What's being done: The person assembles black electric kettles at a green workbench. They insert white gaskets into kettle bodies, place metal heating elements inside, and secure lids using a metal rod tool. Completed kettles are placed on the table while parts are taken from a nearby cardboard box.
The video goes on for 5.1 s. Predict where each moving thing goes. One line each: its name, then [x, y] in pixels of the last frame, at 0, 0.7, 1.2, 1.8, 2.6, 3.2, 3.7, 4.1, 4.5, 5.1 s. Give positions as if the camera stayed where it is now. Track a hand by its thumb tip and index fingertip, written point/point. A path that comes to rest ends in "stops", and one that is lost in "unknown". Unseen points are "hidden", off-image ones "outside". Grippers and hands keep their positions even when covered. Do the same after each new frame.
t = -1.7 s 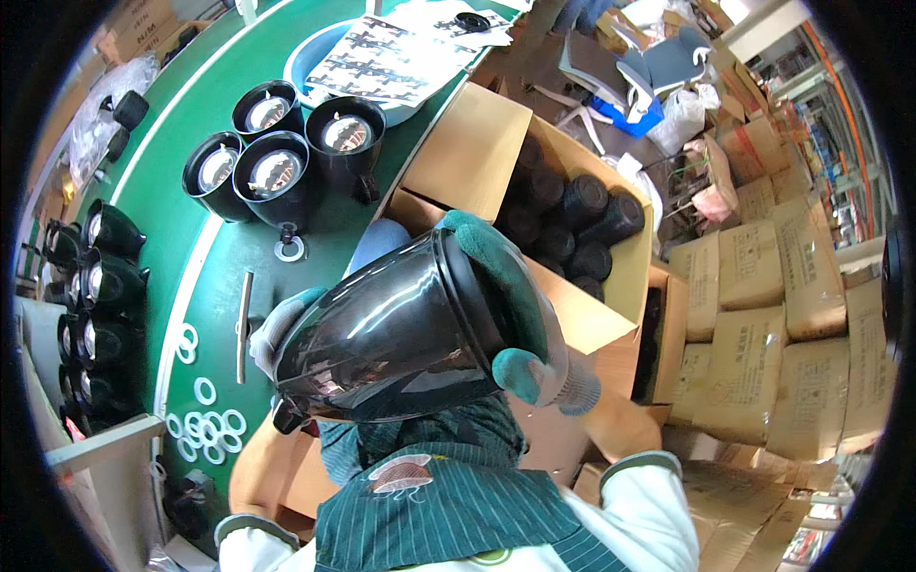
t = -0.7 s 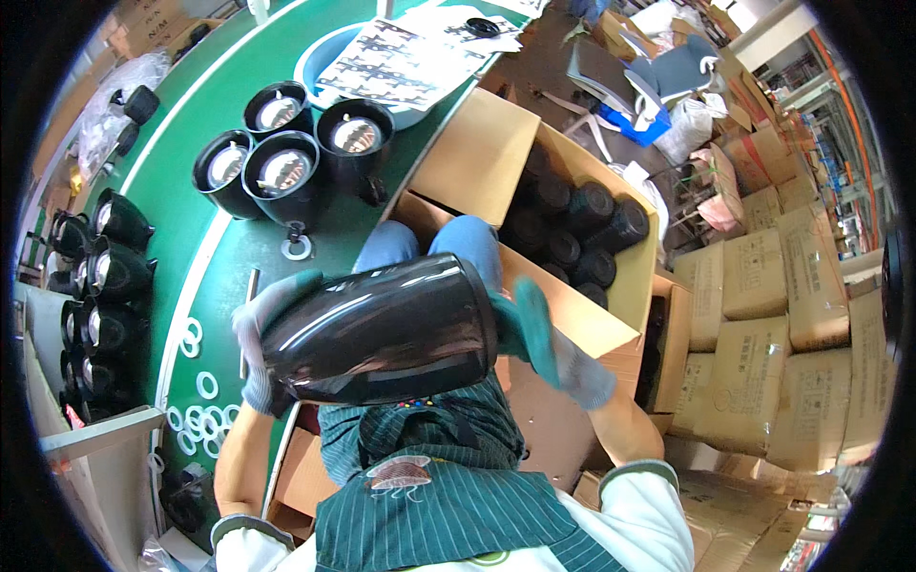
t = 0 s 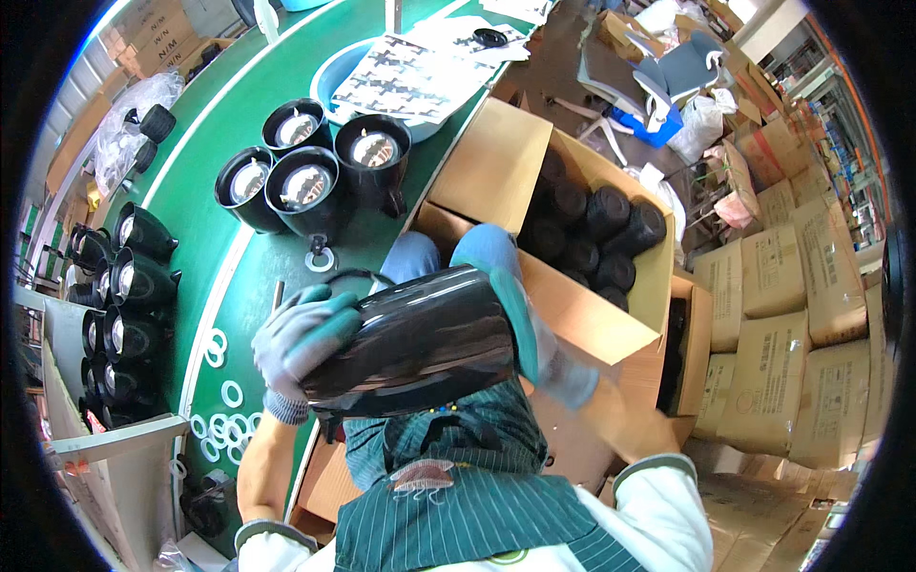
black kettle with handle: [408, 346] [407, 329] [465, 329] [484, 337] [449, 288] [328, 330] [200, 188] [209, 154] stops
black kettle with handle: [145, 232] [145, 232] [145, 232] [145, 232] [145, 232] [145, 232] [145, 232] [148, 225] [115, 177] [424, 274]
silver glass flask liner: [126, 229] [126, 229] [126, 229] [126, 229] [126, 229] [126, 229] [126, 229] [115, 199] [106, 165] [438, 258]
left hand: [334, 331]/[347, 307] [320, 320]/[304, 288] [392, 393]/[395, 276] [476, 442]/[454, 379] [338, 321]/[317, 244] [287, 385]/[208, 306] [206, 177]/[182, 146] [155, 218]/[136, 211] [119, 205]/[111, 183] [342, 318]/[361, 257]

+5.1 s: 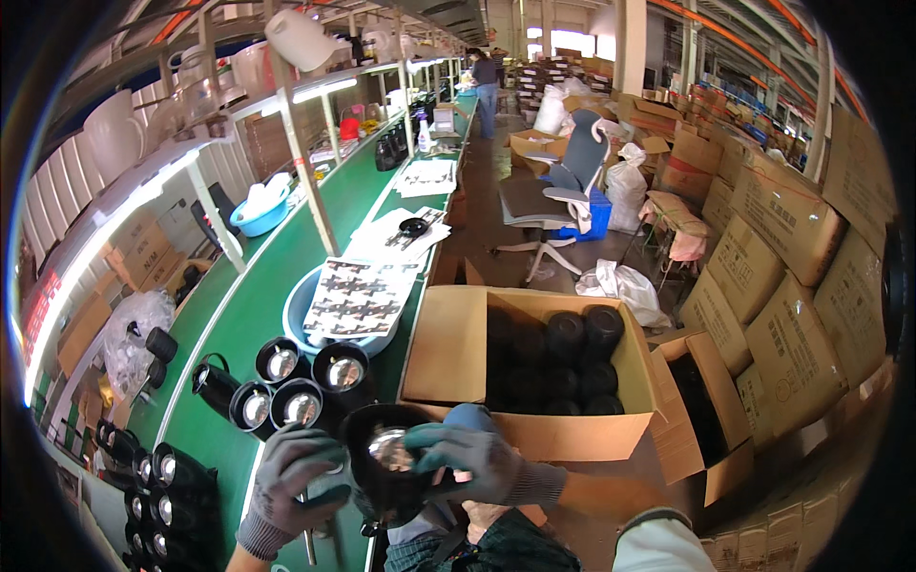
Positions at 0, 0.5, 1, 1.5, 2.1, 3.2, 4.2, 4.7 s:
black kettle with handle: [389, 460] [446, 446] [390, 466] [409, 473] [419, 491] [555, 539] [600, 508] [504, 485]
round black screw-on base cap: hidden hidden [597, 315] [607, 304] [453, 464] [590, 549] [634, 500] [584, 479]
silver glass flask liner: [391, 449] [465, 432] [389, 464] [407, 469] hidden hidden hidden hidden
left hand: [340, 500]/[338, 460] [410, 454]/[398, 426] [405, 464]/[396, 448] [421, 477]/[417, 461] [431, 515]/[437, 488] [548, 519]/[570, 506] [572, 507]/[589, 479] [469, 472]/[469, 452]
right hand: [431, 496]/[422, 458] [491, 475]/[499, 441] [570, 319]/[609, 305] [596, 305]/[614, 295] [487, 516]/[461, 463] [605, 538]/[629, 516] [642, 513]/[658, 488] [575, 482]/[565, 440]

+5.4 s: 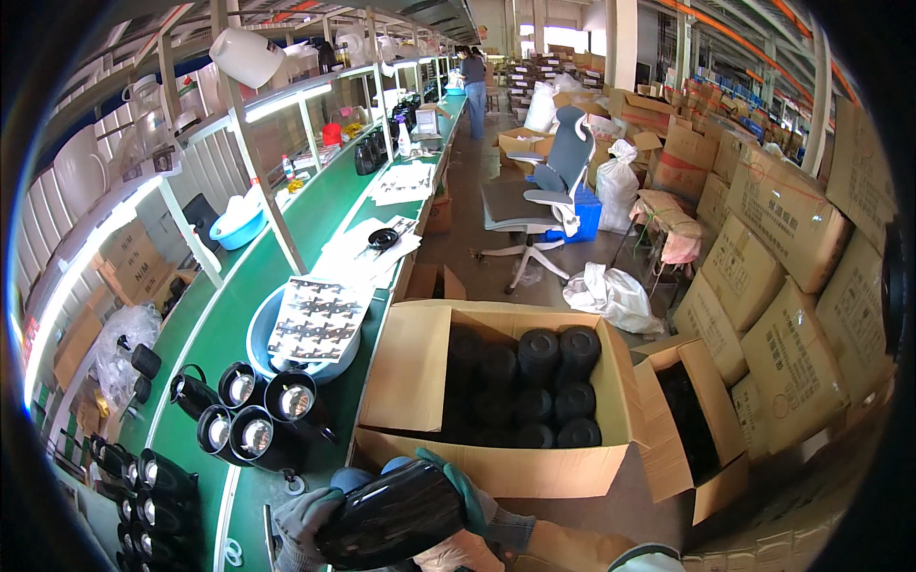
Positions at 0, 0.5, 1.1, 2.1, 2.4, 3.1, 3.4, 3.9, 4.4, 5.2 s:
black kettle with handle: [394, 515] [365, 532] [308, 538] [375, 535] [453, 545] [400, 526] [379, 520] [354, 529] [338, 528] [379, 551]
round black screw-on base cap: [455, 493] [426, 511] [276, 531] hidden hidden hidden hidden [365, 531] [349, 547] hidden
silver glass flask liner: hidden hidden hidden [365, 544] [448, 554] hidden hidden hidden hidden [371, 542]
left hand: [352, 520]/[337, 500] [294, 514]/[325, 512] [307, 539]/[311, 524] outside/[299, 513] outside/[366, 533] [358, 554]/[333, 547] [330, 534]/[267, 485] [309, 502]/[338, 488] [290, 498]/[319, 482] outside/[310, 570]
right hand: [447, 476]/[418, 463] [430, 534]/[398, 472] outside/[284, 498] [458, 481]/[417, 482] [516, 475]/[484, 464] [463, 517]/[470, 480] [477, 488]/[451, 461] [359, 558]/[345, 505] outside/[342, 501] [476, 485]/[417, 484]

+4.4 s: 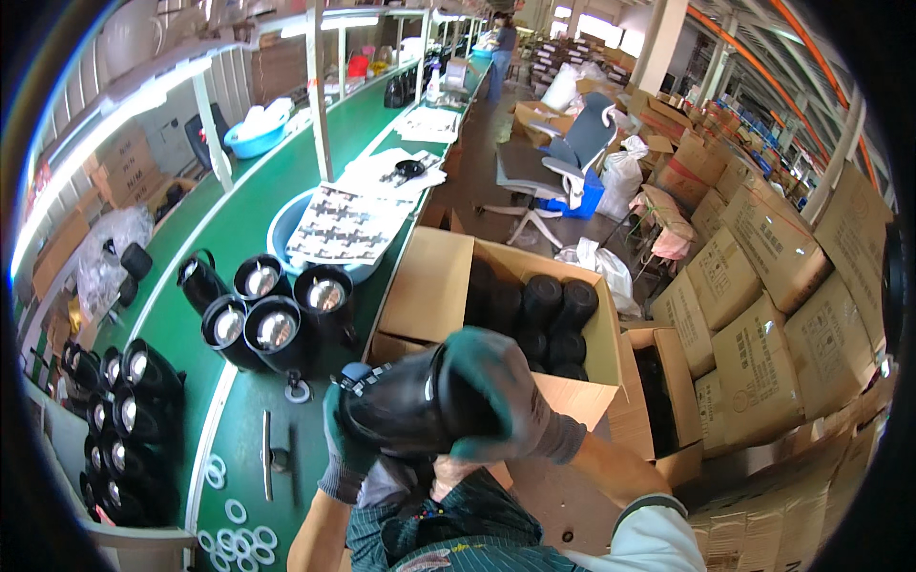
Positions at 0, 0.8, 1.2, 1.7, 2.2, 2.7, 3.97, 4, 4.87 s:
black kettle with handle: [412, 405] [433, 437] [460, 471] [429, 423] [432, 431] [436, 411] [392, 470] stops
round black screw-on base cap: [469, 398] hidden hidden hidden hidden [466, 376] [408, 452] [408, 452] [392, 465]
metal T-handle wrench: [269, 456] [269, 456] [269, 456] [269, 456] [269, 456] [269, 456] [388, 427] [391, 428] [380, 446]
silver glass flask liner: hidden [430, 429] [418, 431] [404, 434] hidden hidden hidden hidden hidden
left hand: [334, 385]/[367, 369] [426, 485]/[390, 448] [419, 497]/[407, 467] [389, 456]/[358, 365] [373, 472]/[362, 419] [391, 455]/[392, 430] [390, 463]/[367, 423] [396, 464]/[368, 424] [353, 434]/[356, 412]
right hand: [458, 449]/[458, 354] [522, 384]/[470, 378] [470, 442]/[459, 404] [517, 397]/[487, 380] [503, 405]/[485, 383] [464, 432]/[473, 358] [415, 385]/[399, 380] [408, 376]/[387, 382] [449, 430]/[445, 448]

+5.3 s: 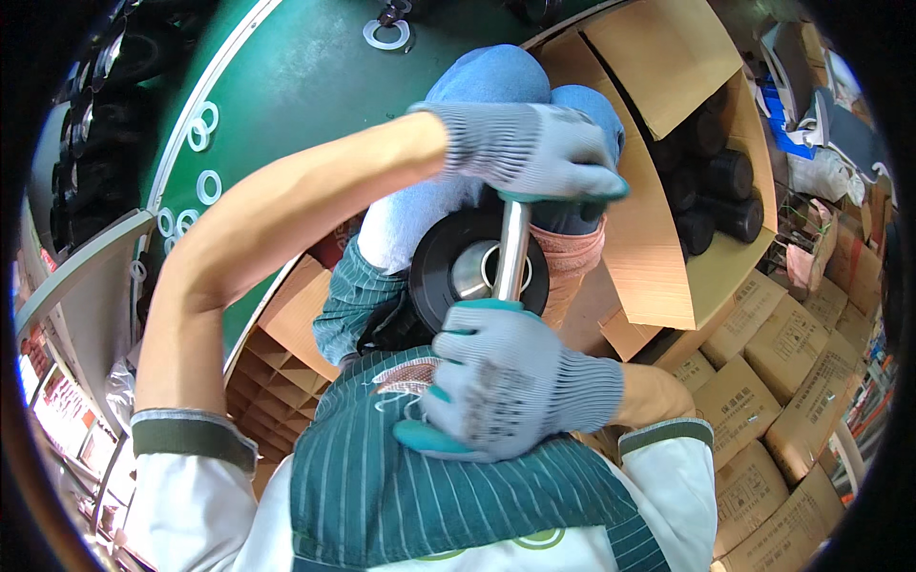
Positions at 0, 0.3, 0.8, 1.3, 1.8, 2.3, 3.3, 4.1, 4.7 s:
black kettle with handle: [472, 286] [472, 286] [472, 309] [473, 315] [473, 315] [473, 315] [480, 278] [504, 256] [446, 274]
round black screw-on base cap: [478, 272] [487, 250] [479, 283] [463, 257] [470, 334] [489, 268] [490, 251] [519, 211] [212, 137]
metal T-handle wrench: [508, 255] [518, 246] [450, 237] [473, 191] [516, 330] [521, 179] [286, 114] stops
left hand: [609, 192]/[599, 181] [619, 161]/[651, 116] [493, 213]/[431, 173] [506, 256]/[442, 182] [460, 319]/[520, 280] [488, 213]/[493, 126] [467, 326]/[514, 226] [496, 257]/[539, 197] [151, 167]/[194, 124]
right hand: [434, 420]/[462, 396] [390, 439]/[414, 368] [535, 294]/[545, 207] [525, 104]/[490, 65] [614, 348]/[578, 353] [618, 319]/[619, 207] [571, 279]/[556, 168] [598, 199]/[597, 173] [435, 329]/[424, 254]

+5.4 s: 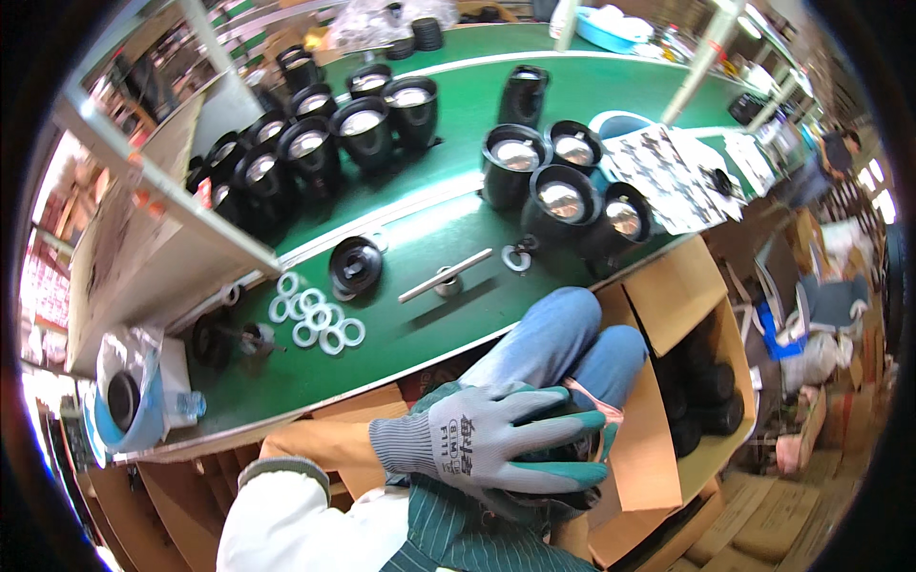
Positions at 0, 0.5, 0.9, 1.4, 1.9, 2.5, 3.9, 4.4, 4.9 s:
black kettle with handle: [541, 465] [232, 389] [211, 393] [205, 392] [205, 392] [205, 392] hidden hidden hidden
silver glass flask liner: [551, 384] [550, 381] [414, 333] [400, 387] [333, 457] [292, 447] hidden [349, 392] hidden
black kettle with handle: [411, 112] [411, 112] [411, 112] [411, 112] [411, 112] [411, 112] [411, 112] [447, 79] [564, 308]
left hand: [528, 508]/[584, 465] [204, 378]/[167, 369] [197, 387]/[159, 383] [421, 417]/[401, 362] [394, 459]/[326, 417] [320, 441]/[281, 459] [505, 97]/[496, 67] [427, 100]/[436, 79] [480, 308]/[531, 267]
right hand: [621, 428]/[591, 393] [600, 362]/[570, 346] [488, 306]/[443, 310] [484, 382]/[466, 367] [367, 466]/[370, 380] [394, 453]/[387, 402] [543, 359]/[541, 335] [541, 351]/[542, 318] [563, 377]/[592, 323]

